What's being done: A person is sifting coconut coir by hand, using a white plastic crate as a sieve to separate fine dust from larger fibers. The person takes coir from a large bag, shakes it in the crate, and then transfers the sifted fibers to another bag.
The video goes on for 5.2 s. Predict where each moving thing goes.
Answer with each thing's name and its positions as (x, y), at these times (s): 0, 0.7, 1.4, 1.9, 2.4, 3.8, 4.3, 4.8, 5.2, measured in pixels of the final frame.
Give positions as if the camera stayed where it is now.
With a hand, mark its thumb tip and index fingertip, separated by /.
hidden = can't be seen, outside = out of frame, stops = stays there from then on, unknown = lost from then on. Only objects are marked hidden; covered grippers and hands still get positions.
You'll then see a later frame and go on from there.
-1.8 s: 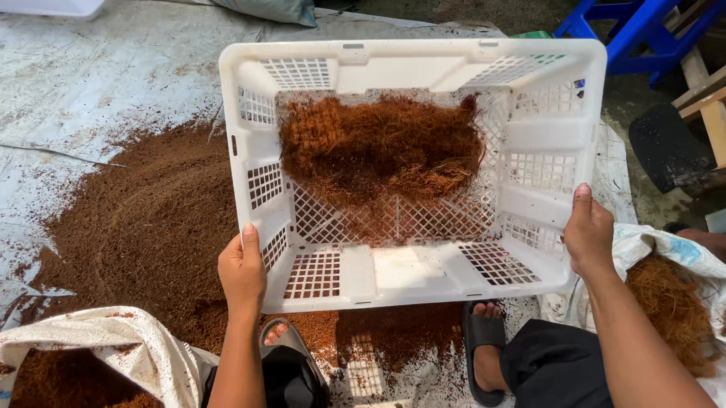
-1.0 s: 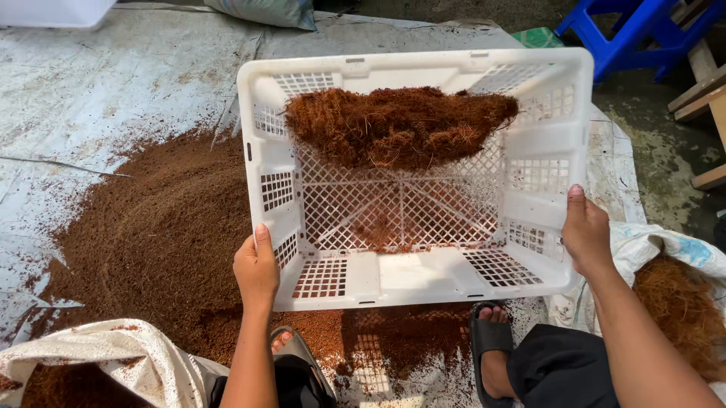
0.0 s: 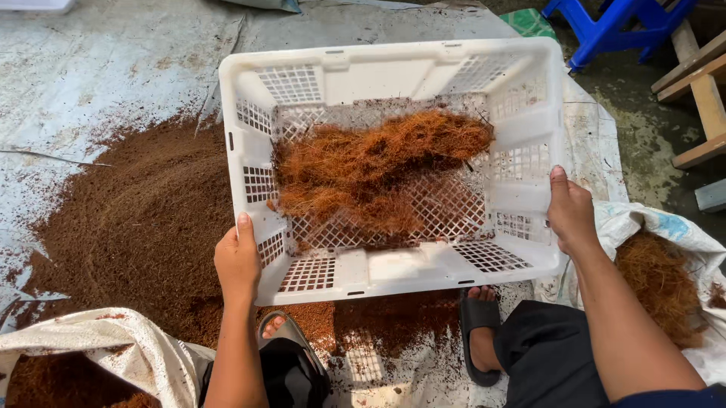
white plastic crate: (392, 172) (392, 173) (409, 188) (401, 191) (407, 184) (414, 201) (408, 201) (399, 198) (396, 191)
clump of brown coir fiber: (374, 168) (375, 128) (388, 122) (385, 192) (383, 178) (414, 210) (428, 224) (406, 180) (404, 173)
left hand: (245, 229)/(262, 248) (245, 230)/(262, 254) (262, 229)/(266, 263) (259, 224)/(263, 259) (256, 235)/(256, 271) (274, 233)/(281, 253) (269, 232)/(273, 255) (261, 230)/(267, 268) (250, 227)/(258, 266)
right hand: (560, 181)/(544, 202) (561, 186)/(544, 208) (567, 189)/(556, 219) (552, 184)/(567, 216) (575, 185)/(558, 211) (571, 195)/(558, 211) (560, 202)/(552, 213) (553, 194)/(539, 218) (557, 191)/(543, 215)

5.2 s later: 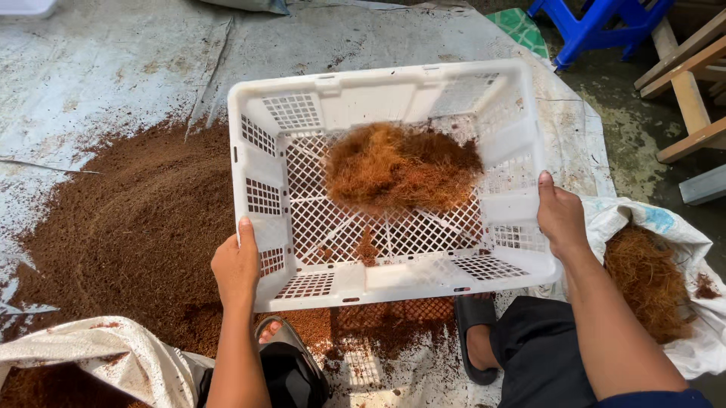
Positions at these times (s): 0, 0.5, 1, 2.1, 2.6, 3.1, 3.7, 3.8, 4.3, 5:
white plastic crate: (391, 188) (394, 171) (396, 200) (389, 188) (423, 209) (405, 196) (402, 177) (399, 199) (402, 183) (410, 177)
clump of brown coir fiber: (399, 170) (392, 129) (379, 198) (386, 183) (407, 241) (402, 187) (388, 130) (387, 149) (386, 188) (388, 135)
left hand: (244, 227)/(253, 266) (243, 230)/(260, 260) (259, 234)/(271, 263) (237, 224)/(245, 257) (251, 231)/(260, 268) (262, 226)/(263, 261) (249, 227)/(252, 263) stops
right hand: (551, 186)/(537, 210) (562, 179)/(546, 206) (542, 190)/(532, 215) (547, 190)/(548, 224) (530, 198)/(525, 210) (545, 186)/(547, 216) (560, 179)/(559, 212) (534, 186)/(526, 207) (561, 179)/(558, 211) (573, 180)/(561, 211)

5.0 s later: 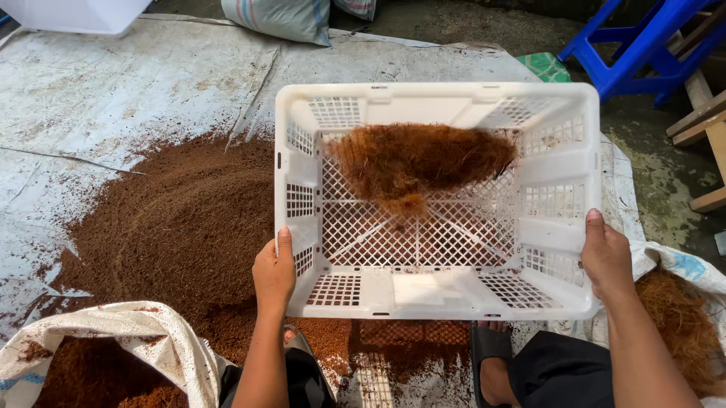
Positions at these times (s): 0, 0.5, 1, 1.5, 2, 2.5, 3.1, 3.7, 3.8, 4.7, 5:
white plastic crate: (436, 202) (425, 235) (427, 202) (381, 210) (434, 234) (430, 215) (417, 233) (426, 224) (426, 221) (413, 214) (399, 217)
clump of brown coir fiber: (417, 161) (419, 201) (418, 165) (421, 206) (376, 264) (376, 216) (368, 167) (386, 176) (387, 199) (351, 184) (436, 234)
left hand: (286, 236)/(283, 270) (292, 249)/(297, 273) (282, 236)/(290, 270) (240, 234)/(245, 260) (298, 255)/(302, 287) (290, 245)/(286, 281) (280, 249)/(288, 273) (291, 239)/(286, 271) (287, 246)/(282, 280) (280, 245)/(293, 265) (255, 229)/(256, 263)
right hand: (596, 217)/(583, 247) (558, 233)/(548, 253) (593, 228)/(576, 248) (538, 223)/(524, 244) (570, 221)/(574, 257) (588, 217)/(593, 254) (555, 228)/(543, 248) (557, 220)/(573, 253) (571, 221)/(580, 256) (573, 216)/(558, 234) (544, 225)/(535, 250)

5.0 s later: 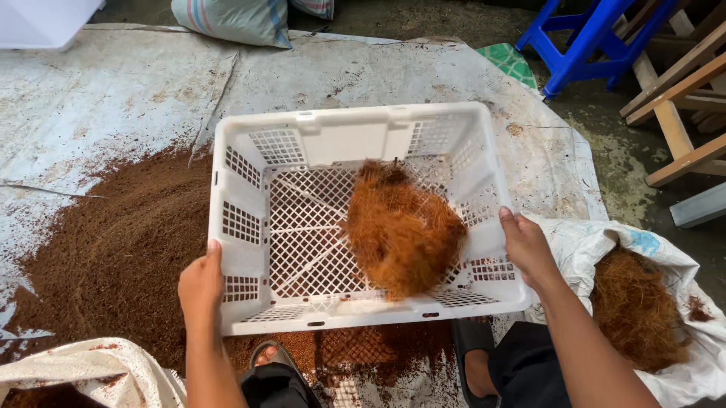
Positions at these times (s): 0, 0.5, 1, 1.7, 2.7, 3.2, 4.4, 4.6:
white plastic crate: (363, 220) (395, 205) (390, 218) (395, 214) (389, 208) (391, 228) (387, 219) (389, 186)
clump of brown coir fiber: (402, 233) (418, 198) (410, 201) (404, 188) (412, 192) (400, 184) (407, 222) (410, 169)
left hand: (213, 248)/(217, 284) (249, 248)/(255, 282) (246, 254)/(242, 290) (252, 255)/(252, 290) (244, 257)/(238, 292) (257, 257)/(250, 293) (239, 245)/(244, 276) (232, 251)/(237, 289)
right hand: (506, 214)/(499, 240) (543, 203)/(546, 237) (534, 204)/(525, 230) (542, 204)/(553, 238) (543, 201)/(553, 236) (520, 208)/(520, 218) (520, 213)/(520, 220) (552, 198)/(554, 234)

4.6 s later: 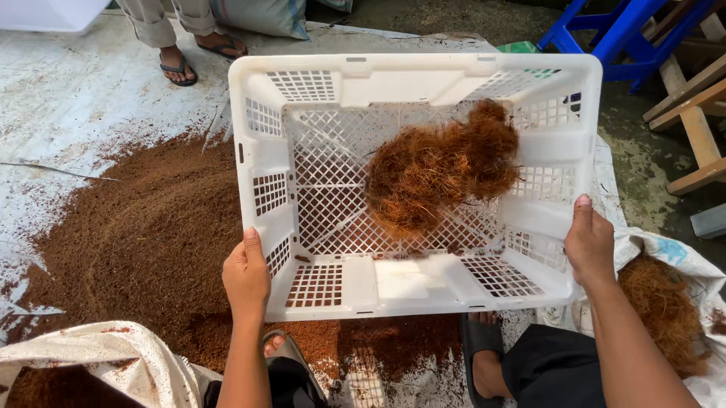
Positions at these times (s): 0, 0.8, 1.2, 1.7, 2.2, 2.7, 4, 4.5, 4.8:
white plastic crate: (414, 186) (428, 224) (415, 203) (414, 232) (426, 203) (419, 229) (395, 220) (408, 221) (416, 212)
clump of brown coir fiber: (438, 170) (408, 222) (362, 186) (375, 203) (389, 182) (387, 220) (371, 216) (360, 197) (358, 165)
left hand: (254, 241)/(256, 279) (294, 249)/(304, 277) (252, 255)/(259, 291) (269, 254)/(274, 286) (269, 246)/(271, 282) (276, 249)/(277, 281) (240, 240)/(241, 276) (263, 251)/(263, 285) (266, 257)/(265, 292)
right hand: (581, 209)/(582, 246) (576, 224)/(573, 245) (591, 216)/(592, 253) (550, 226)/(550, 259) (592, 218)/(589, 255) (551, 221)/(562, 254) (542, 236)/(525, 249) (549, 211)/(563, 244) (569, 215)/(574, 250)

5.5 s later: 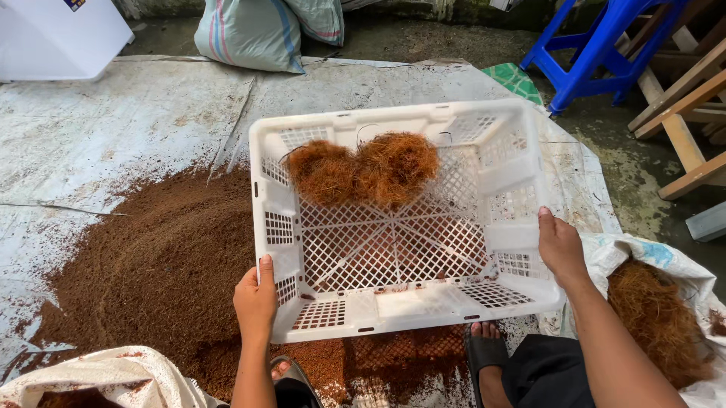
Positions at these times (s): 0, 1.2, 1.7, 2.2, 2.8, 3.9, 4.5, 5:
white plastic crate: (403, 222) (412, 239) (391, 237) (411, 233) (402, 234) (403, 283) (402, 285) (400, 292)
clump of brown coir fiber: (363, 171) (384, 274) (406, 286) (395, 272) (412, 271) (394, 320) (400, 261) (382, 294)
left hand: (267, 264)/(265, 298) (281, 278)/(291, 300) (261, 260)/(262, 275) (251, 272)/(261, 294) (264, 260)/(259, 276) (326, 343)/(312, 339) (342, 335)/(311, 336) (336, 338)/(308, 345)
right hand: (545, 215)/(554, 248) (551, 225)/(545, 243) (527, 242)/(523, 260) (528, 229)/(529, 251) (535, 234)/(529, 249) (361, 350)/(398, 312) (384, 303)/(394, 284) (441, 342)/(443, 321)

